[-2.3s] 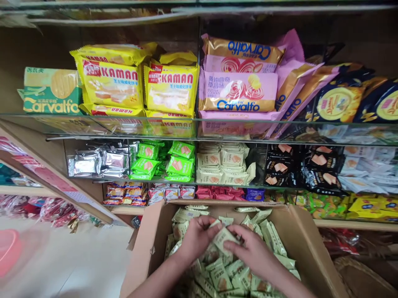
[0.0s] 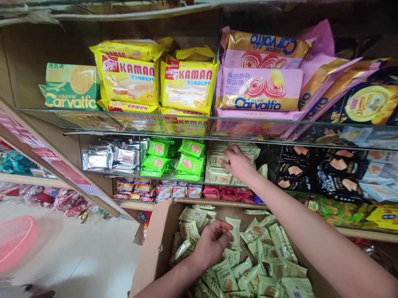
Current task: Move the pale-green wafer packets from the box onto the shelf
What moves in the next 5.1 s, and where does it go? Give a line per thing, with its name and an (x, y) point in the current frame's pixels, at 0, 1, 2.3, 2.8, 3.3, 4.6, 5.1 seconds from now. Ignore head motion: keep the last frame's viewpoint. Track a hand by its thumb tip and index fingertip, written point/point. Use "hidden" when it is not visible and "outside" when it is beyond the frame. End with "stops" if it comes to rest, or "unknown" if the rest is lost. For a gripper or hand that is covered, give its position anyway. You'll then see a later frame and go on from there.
pale-green wafer packet: hidden hidden (235, 232) (238, 227) (234, 233) (220, 164) (220, 163)
left hand: (237, 234)/(233, 233) (226, 274)/(226, 266) (224, 217)/(222, 221) (237, 228)/(225, 213) (235, 229)/(232, 228) (237, 239)/(233, 230) (225, 242)/(231, 242)
right hand: (223, 163)/(223, 155) (229, 274)/(225, 261) (241, 230)/(238, 226) (250, 221)/(248, 228) (237, 243)/(233, 229) (232, 162)/(230, 158) unknown

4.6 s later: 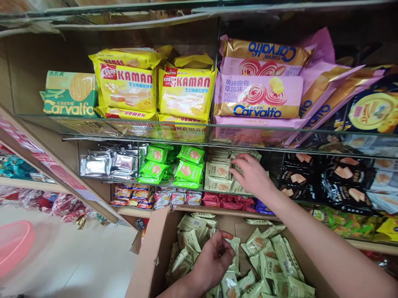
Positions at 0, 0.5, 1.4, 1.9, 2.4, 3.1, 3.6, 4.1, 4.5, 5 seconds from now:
pale-green wafer packet: hidden hidden (240, 245) (237, 235) (226, 166) (219, 172) stops
left hand: (238, 252)/(233, 242) (225, 255)/(231, 256) (241, 248)/(237, 236) (237, 246)/(236, 238) (237, 245)/(233, 246) (242, 254)/(236, 254) (244, 261)/(241, 260) (238, 260)/(239, 260) (238, 256)/(238, 256) (240, 255)/(237, 256)

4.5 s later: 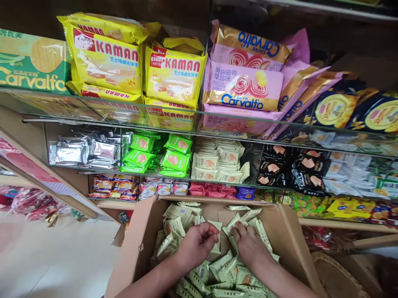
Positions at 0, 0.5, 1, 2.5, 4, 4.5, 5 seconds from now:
pale-green wafer packet: hidden (241, 231) (225, 232) (244, 155) (242, 162) stops
left hand: (219, 237)/(219, 237) (221, 235)/(218, 237) (227, 234)/(224, 215) (222, 243)/(222, 241) (222, 256)/(226, 254) (222, 261)/(227, 259) (228, 257)/(225, 232)
right hand: (245, 248)/(233, 232) (251, 240)/(246, 247) (237, 222)/(238, 225) (252, 152)/(249, 152) (249, 159)/(245, 160) (264, 270)/(256, 264) (249, 250)/(250, 257)

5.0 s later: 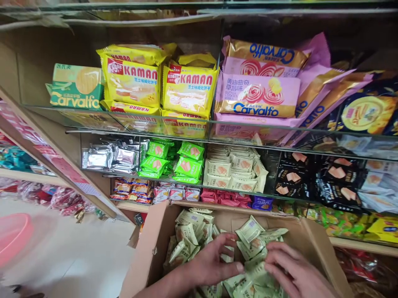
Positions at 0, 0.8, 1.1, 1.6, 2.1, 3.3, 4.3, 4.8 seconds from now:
pale-green wafer packet: (257, 267) (235, 240) (234, 256) (255, 200) (256, 165) (262, 176) (257, 164) (256, 158)
left hand: (243, 271)/(239, 243) (234, 240)/(230, 226) (240, 248)/(237, 249) (223, 228)/(223, 227) (236, 255)/(232, 252) (247, 173)/(257, 168) (256, 162)/(261, 158) (248, 162)/(246, 157)
right hand: (267, 267)/(268, 275) (246, 235)/(244, 228) (238, 241)/(235, 244) (257, 208)/(262, 200) (259, 164)/(260, 162) (260, 181)/(267, 180) (265, 169)/(261, 166) (264, 170)/(257, 172)

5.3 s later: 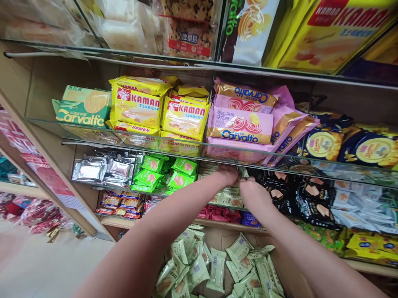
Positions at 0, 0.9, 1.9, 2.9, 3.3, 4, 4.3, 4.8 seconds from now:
left hand: (237, 181)/(236, 176) (239, 178)/(238, 172) (243, 180)/(248, 172) (234, 269)/(242, 259) (213, 290)/(218, 285) outside (216, 281)/(221, 281) (218, 286)/(224, 285)
right hand: (250, 187)/(245, 186) (247, 183)/(243, 184) (260, 199)/(254, 199) (234, 177)/(231, 177) (234, 175)/(229, 174) (233, 175)/(227, 175) (236, 213)/(235, 217) outside

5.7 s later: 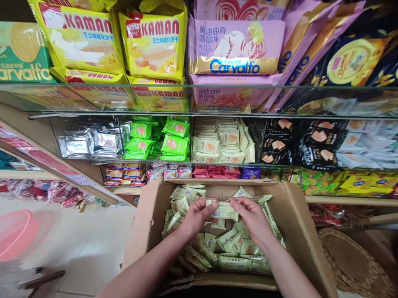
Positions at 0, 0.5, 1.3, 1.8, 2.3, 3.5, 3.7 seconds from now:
pale-green wafer packet: (223, 210) (218, 206) (217, 214) (226, 130) (222, 135) (224, 138) (225, 138)
left hand: (218, 203)/(222, 203) (209, 194)/(217, 195) (216, 206)/(213, 197) (215, 205)/(213, 202) (219, 209)/(217, 207) (225, 229)/(222, 226) (224, 233)/(222, 228)
right hand: (232, 202)/(230, 200) (233, 205)/(227, 199) (223, 219)/(219, 211) (233, 130)/(232, 126) (227, 133)/(223, 130) (229, 137)/(223, 136) (228, 139)/(224, 137)

